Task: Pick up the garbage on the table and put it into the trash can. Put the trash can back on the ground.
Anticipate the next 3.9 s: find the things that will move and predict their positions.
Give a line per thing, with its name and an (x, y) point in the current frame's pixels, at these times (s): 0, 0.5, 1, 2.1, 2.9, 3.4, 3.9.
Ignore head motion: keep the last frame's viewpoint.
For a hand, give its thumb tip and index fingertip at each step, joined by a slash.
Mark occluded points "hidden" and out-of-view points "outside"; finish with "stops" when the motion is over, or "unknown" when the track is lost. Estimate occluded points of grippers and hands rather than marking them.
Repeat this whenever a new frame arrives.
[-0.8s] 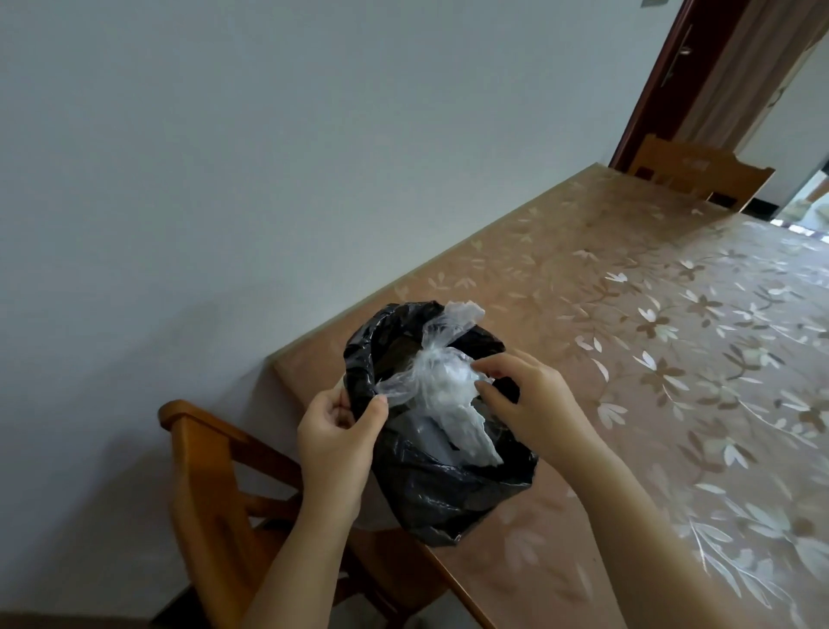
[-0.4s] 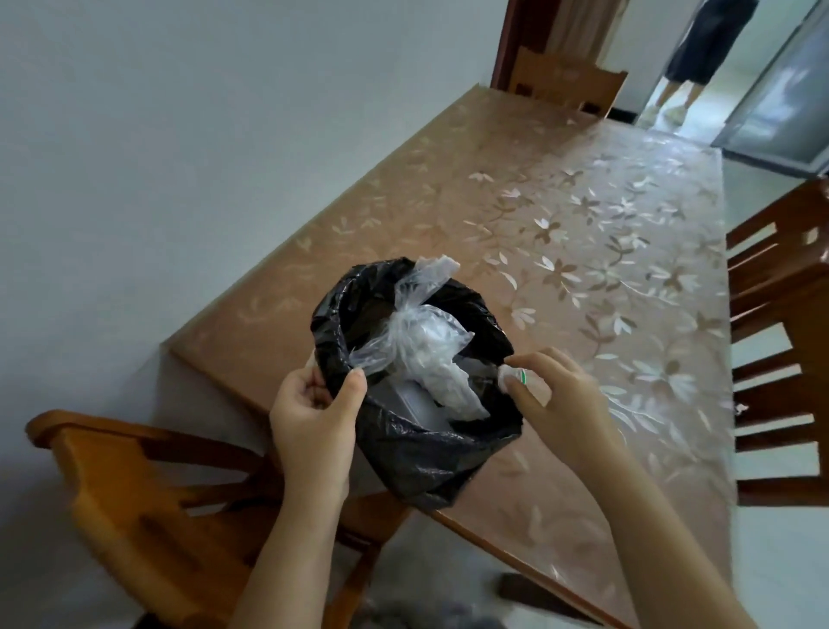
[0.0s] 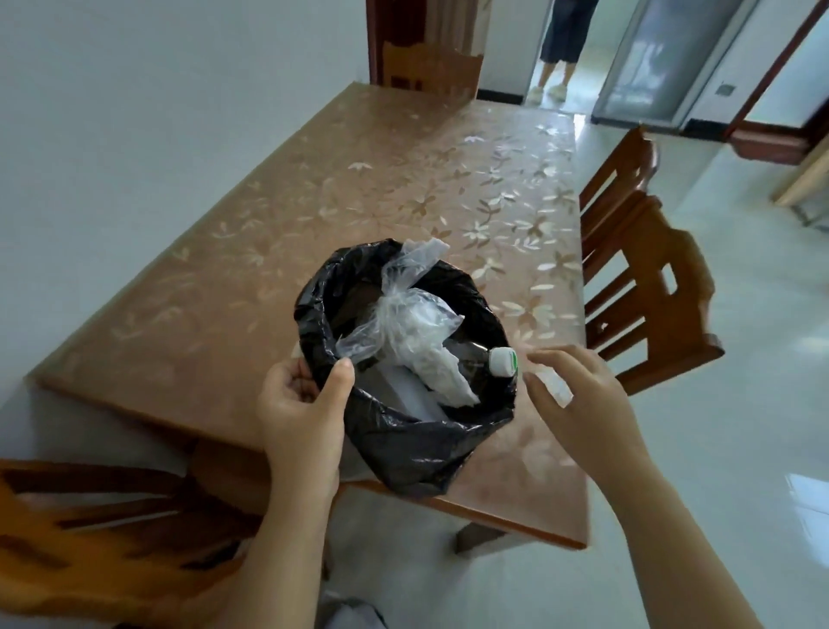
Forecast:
small trash can with black liner: (403, 363) outside outside outside (692, 421) (633, 469) (628, 478)
left hand: (342, 356)/(330, 360) (821, 498)/(766, 486) outside (827, 332)/(828, 334) (702, 452)/(703, 453) (650, 504)/(654, 501) (645, 515)/(642, 518)
right hand: (526, 377)/(527, 359) outside outside outside (717, 405)/(706, 403) (671, 449)/(661, 444) (666, 473)/(657, 469)

